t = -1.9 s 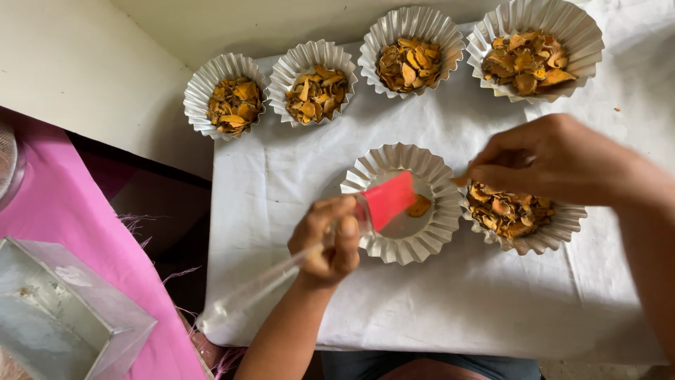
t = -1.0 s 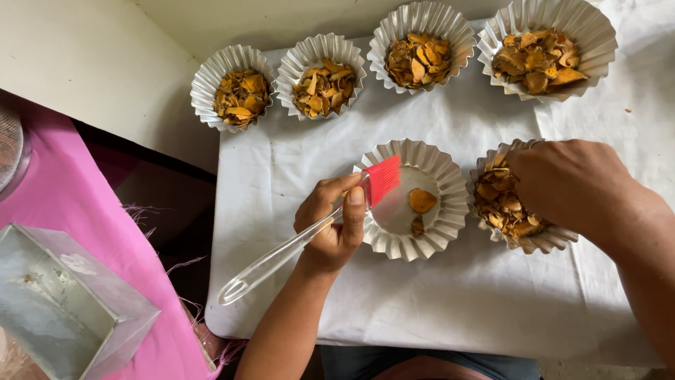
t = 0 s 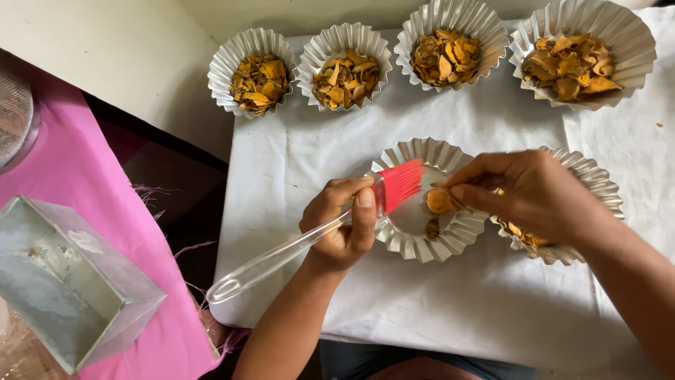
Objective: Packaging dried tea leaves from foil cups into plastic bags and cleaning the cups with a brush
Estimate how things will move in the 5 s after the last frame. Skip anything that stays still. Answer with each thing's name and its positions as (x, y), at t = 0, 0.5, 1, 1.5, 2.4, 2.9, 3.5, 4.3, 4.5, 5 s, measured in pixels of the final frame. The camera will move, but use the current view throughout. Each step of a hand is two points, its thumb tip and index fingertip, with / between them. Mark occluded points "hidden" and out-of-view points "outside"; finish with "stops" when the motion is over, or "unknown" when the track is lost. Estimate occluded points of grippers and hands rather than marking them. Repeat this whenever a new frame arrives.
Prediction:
red silicone brush with clear handle: (319, 232) (323, 229) (327, 231) (323, 223) (330, 227) (331, 245) (329, 225) (332, 228) (331, 228) (332, 234)
thin brown dried slice: (447, 192) (445, 224) (445, 224) hidden hidden hidden hidden hidden hidden hidden
narrow brown dried slice: hidden hidden hidden (455, 188) (414, 203) (414, 203) (414, 203) hidden hidden hidden
left hand: (364, 196)/(367, 181) (369, 193)/(371, 179) (376, 200)/(378, 185) (376, 200)/(378, 185) (379, 192)/(380, 182) (379, 216)/(377, 197) (374, 188)/(371, 175) (380, 192)/(378, 181) (379, 192)/(378, 182) (382, 197)/(381, 186)
right hand: (458, 201)/(444, 188) (548, 201)/(569, 199) (551, 204)/(547, 198) (462, 218)/(452, 204) (518, 215)/(529, 215) (508, 198)/(506, 186) (481, 197)/(473, 167) (528, 197)/(536, 193) (548, 193)/(538, 183) (546, 202)/(536, 198)

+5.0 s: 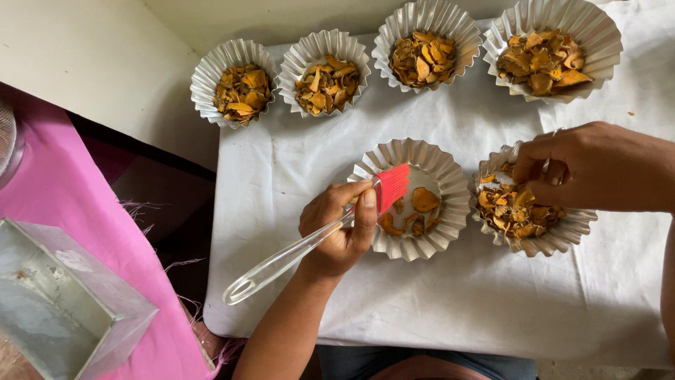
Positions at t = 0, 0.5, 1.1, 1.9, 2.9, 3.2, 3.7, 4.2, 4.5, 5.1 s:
red silicone brush with clear handle: (320, 234) (349, 254) (315, 234) (321, 232) (313, 242) (312, 239) (315, 237) (313, 245) (314, 253) (346, 246)
orange dried slice: hidden (446, 195) (424, 195) hidden hidden hidden hidden hidden hidden hidden
left hand: (367, 195)/(365, 184) (392, 222)/(387, 206) (361, 191)/(359, 182) (367, 191)/(365, 183) (359, 202)/(357, 190) (357, 195)/(352, 184) (360, 196)/(357, 186) (361, 201)/(358, 191) (361, 210)/(357, 199) (385, 211)/(387, 203)
right hand: (530, 191)/(520, 187) (456, 201)/(445, 192) (436, 196)/(423, 180) (514, 195)/(521, 203) (436, 211)/(426, 178) (483, 187)/(477, 160) (529, 188)/(524, 201) (527, 189)/(521, 189) (519, 181)/(507, 173) (448, 194)/(441, 186)

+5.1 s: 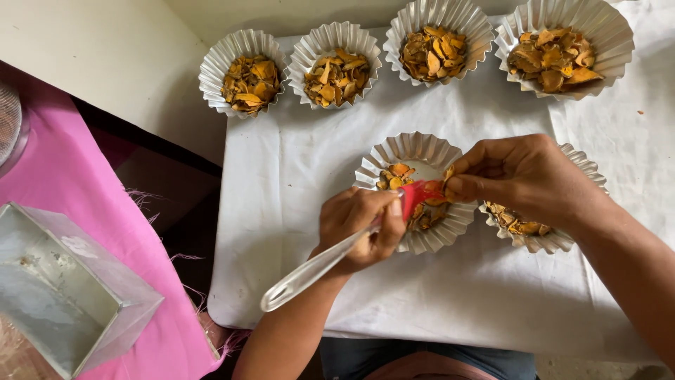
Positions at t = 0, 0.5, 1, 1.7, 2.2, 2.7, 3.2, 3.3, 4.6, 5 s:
red silicone brush with clear handle: (353, 241) (306, 242) (319, 238) (320, 235) (339, 245) (331, 233) (325, 229) (324, 230) (348, 260) (330, 253)
curled dried slice: (445, 188) (424, 190) hidden hidden hidden hidden hidden hidden hidden hidden
broad orange dried slice: (505, 193) (505, 193) (505, 193) (501, 191) (441, 185) (442, 188) (422, 206) (422, 206) hidden hidden
left hand: (394, 206)/(395, 198) (356, 196)/(351, 189) (368, 193)/(366, 186) (368, 193)/(366, 185) (372, 226)/(354, 200) (377, 196)/(377, 183) (371, 190)/(371, 178) (370, 189)/(371, 178) (385, 235)/(377, 212) (379, 215)/(374, 198)
right hand: (455, 191)/(448, 184) (439, 199)/(427, 178) (504, 199)/(521, 198) (502, 191)/(515, 191) (457, 184)/(449, 186) (450, 195)/(444, 183) (540, 184)/(557, 188) (536, 191)/(553, 184) (457, 198)/(447, 189) (455, 194)/(444, 183)

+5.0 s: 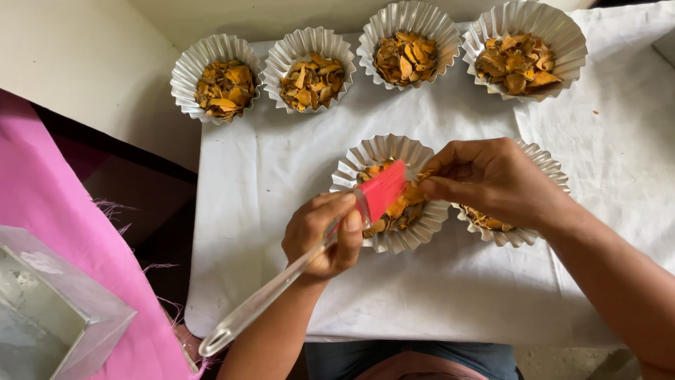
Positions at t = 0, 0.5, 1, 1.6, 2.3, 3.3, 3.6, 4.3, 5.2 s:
red silicone brush with clear handle: (308, 256) (295, 247) (295, 247) (301, 248) (313, 247) (335, 261) (301, 257) (306, 247) (306, 247)
thin brown dried slice: hidden hidden hidden hidden hidden (433, 183) (415, 182) hidden hidden
left hand: (355, 216)/(350, 200) (339, 203)/(333, 190) (343, 199)/(338, 188) (350, 203)/(346, 191) (363, 207)/(360, 193) (369, 237)/(361, 213) (344, 218)/(339, 201) (352, 206)/(346, 191) (354, 208)/(350, 193)
right hand: (429, 194)/(419, 183) (437, 191)/(429, 180) (473, 204)/(497, 191) (511, 190)/(497, 185) (528, 194)/(510, 185) (436, 188)/(423, 184) (431, 192)/(414, 173) (495, 212)/(497, 185) (502, 196)/(493, 191)

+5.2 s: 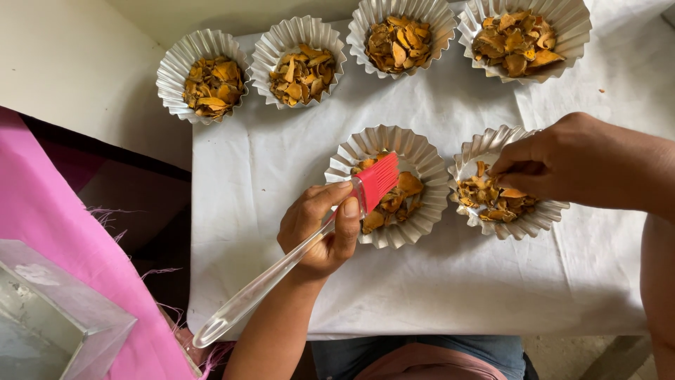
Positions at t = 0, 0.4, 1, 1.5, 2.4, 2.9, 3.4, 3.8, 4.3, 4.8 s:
red silicone brush with clear handle: (301, 248) (331, 268) (298, 252) (301, 254) (304, 256) (303, 249) (298, 246) (300, 245) (329, 201) (329, 190)
fluted metal cup of dried slices: (507, 183) (507, 183) (507, 183) (507, 183) (507, 183) (507, 183) (571, 194) (581, 197) (520, 172) (497, 166)
small orange dried slice: hidden hidden hidden hidden (473, 170) (411, 177) hidden hidden hidden hidden
left hand: (349, 205)/(345, 190) (370, 234)/(364, 216) (343, 203)/(341, 190) (348, 203)/(344, 190) (349, 210)/(345, 195) (351, 200)/(348, 189) (345, 196)/(340, 184) (348, 196)/(343, 183) (362, 172)/(359, 163) (353, 167)/(349, 157)
right hand: (505, 184)/(494, 179) (429, 191)/(418, 185) (417, 187)/(392, 167) (492, 195)/(487, 166) (496, 177)/(485, 170) (424, 184)/(412, 170) (479, 184)/(466, 163) (564, 153)/(542, 121) (491, 134)/(485, 120) (489, 181)/(487, 159)

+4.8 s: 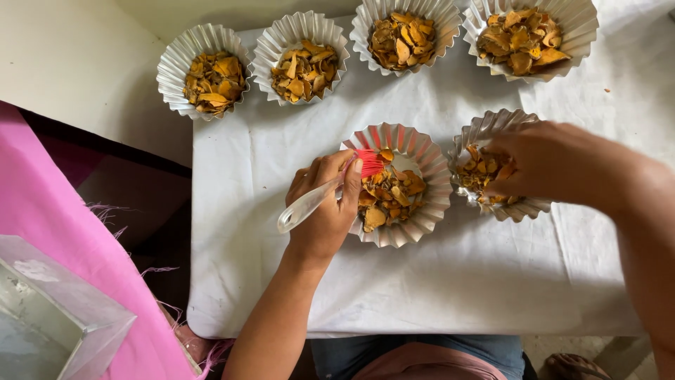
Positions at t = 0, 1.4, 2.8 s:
red silicone brush with clear handle: (331, 188) (294, 228) (303, 223)
left hand: (355, 164)/(351, 154) (342, 189)/(345, 175) (344, 186)/(344, 177)
right hand: (492, 179)/(490, 157) (416, 182)/(405, 171) (398, 188)/(390, 166)

